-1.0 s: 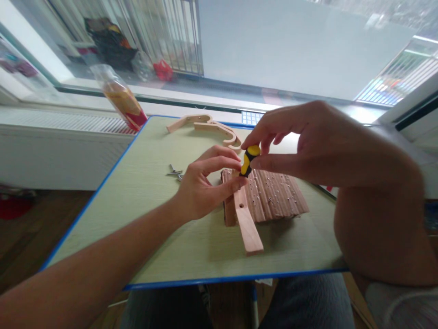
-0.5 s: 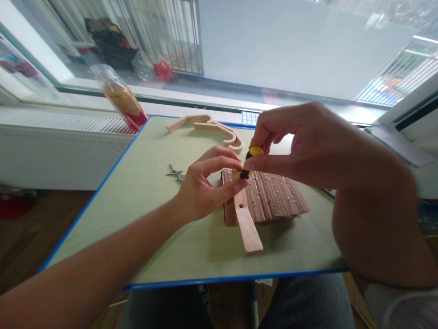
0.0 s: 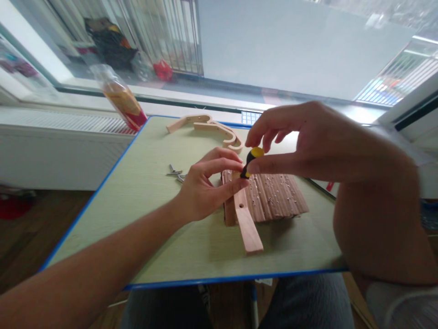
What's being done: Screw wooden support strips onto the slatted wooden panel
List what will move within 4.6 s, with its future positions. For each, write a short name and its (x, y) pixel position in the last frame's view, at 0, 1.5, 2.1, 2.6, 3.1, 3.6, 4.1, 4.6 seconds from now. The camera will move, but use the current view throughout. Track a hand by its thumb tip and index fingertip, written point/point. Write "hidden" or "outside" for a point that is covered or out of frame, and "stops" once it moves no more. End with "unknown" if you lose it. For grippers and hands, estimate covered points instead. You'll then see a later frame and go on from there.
right hand: (249, 168)/(253, 157) (247, 168)/(252, 156) (252, 168)/(260, 165) (246, 156)/(272, 157) (252, 162)/(252, 157) (257, 165)/(252, 166) (248, 163)/(259, 162) (252, 162)/(242, 152)

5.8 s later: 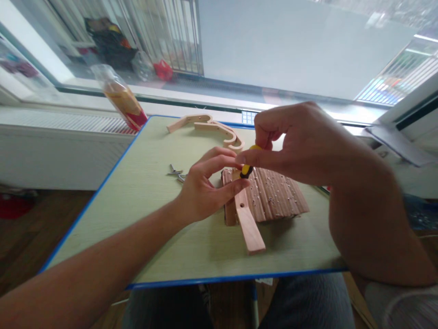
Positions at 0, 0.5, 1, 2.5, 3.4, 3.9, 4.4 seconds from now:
right hand: (242, 157)/(270, 157) (248, 165)/(243, 155) (251, 162)/(253, 164) (242, 157)/(269, 159) (250, 163)/(240, 165) (250, 161)/(248, 163) (239, 154)/(266, 157)

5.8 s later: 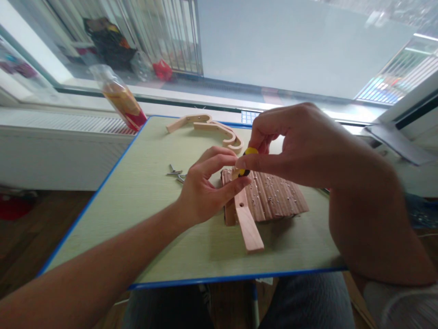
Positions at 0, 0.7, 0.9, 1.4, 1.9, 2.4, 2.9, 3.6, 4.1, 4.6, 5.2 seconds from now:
right hand: (242, 160)/(258, 161) (254, 164)/(241, 160) (252, 162)/(248, 164) (240, 158)/(266, 158) (256, 164)/(244, 160) (245, 162)/(263, 161) (238, 161)/(265, 159) (248, 164)/(255, 162) (235, 159)/(270, 158) (257, 163)/(246, 163) (249, 163)/(258, 161)

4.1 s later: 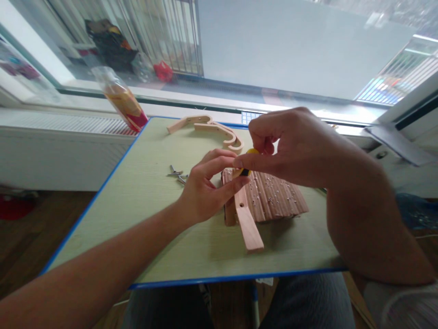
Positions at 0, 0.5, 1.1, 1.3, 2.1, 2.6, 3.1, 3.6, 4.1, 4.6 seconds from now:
right hand: (236, 159)/(270, 158) (258, 163)/(246, 163) (250, 163)/(258, 161) (248, 161)/(263, 160) (257, 163)/(245, 164) (248, 163)/(257, 161) (245, 166)/(249, 157) (251, 160)/(253, 162) (239, 158)/(266, 158) (250, 165)/(256, 162)

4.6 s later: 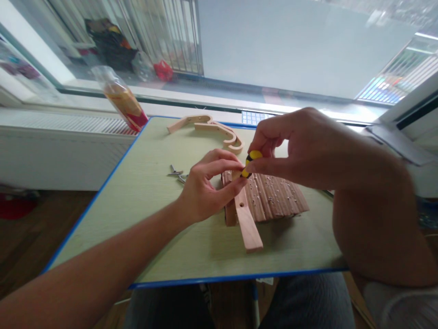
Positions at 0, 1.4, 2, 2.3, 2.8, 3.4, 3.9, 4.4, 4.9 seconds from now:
yellow and black screwdriver: (250, 164) (248, 164) (248, 163) (248, 157) (247, 152) (255, 152) (249, 152) (251, 146) (257, 142)
left hand: (247, 182)/(247, 172) (249, 183)/(247, 173) (248, 183)/(248, 173) (248, 180)/(248, 171) (245, 175)/(248, 163) (253, 176)/(252, 170) (252, 176)/(250, 166) (247, 174)/(248, 162) (246, 174)/(249, 161)
right hand: (250, 165)/(257, 162) (250, 165)/(259, 163) (252, 164)/(252, 165) (246, 165)/(247, 158) (241, 163)/(243, 150) (260, 161)/(246, 151) (240, 161)/(245, 149) (247, 156)/(247, 139) (248, 149)/(253, 142)

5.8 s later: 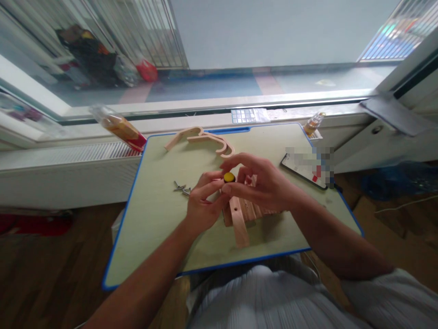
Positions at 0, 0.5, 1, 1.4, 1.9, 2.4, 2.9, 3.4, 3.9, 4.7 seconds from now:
yellow and black screwdriver: (229, 179) (241, 178) (260, 167) (261, 170) (262, 169) (263, 167) (260, 168) (258, 169) (246, 190) (236, 196)
small metal screw: hidden hidden hidden hidden (207, 199) (236, 209) (236, 210) (236, 210) (236, 210) hidden
left hand: (232, 191)/(234, 185) (224, 195)/(228, 179) (183, 198)/(186, 197) (187, 197)/(188, 198) (204, 199)/(207, 200) (236, 211)/(238, 209) (235, 211)/(238, 209) (236, 211)/(237, 210) (235, 213)/(237, 210) (238, 218)/(240, 214)
right hand: (223, 189)/(223, 176) (227, 188)/(229, 182) (252, 159)/(259, 166) (254, 164)/(259, 169) (252, 169)/(260, 169) (253, 167)/(260, 167) (250, 168)/(257, 169) (248, 168)/(255, 170) (234, 200)/(240, 196) (227, 214)/(235, 208)

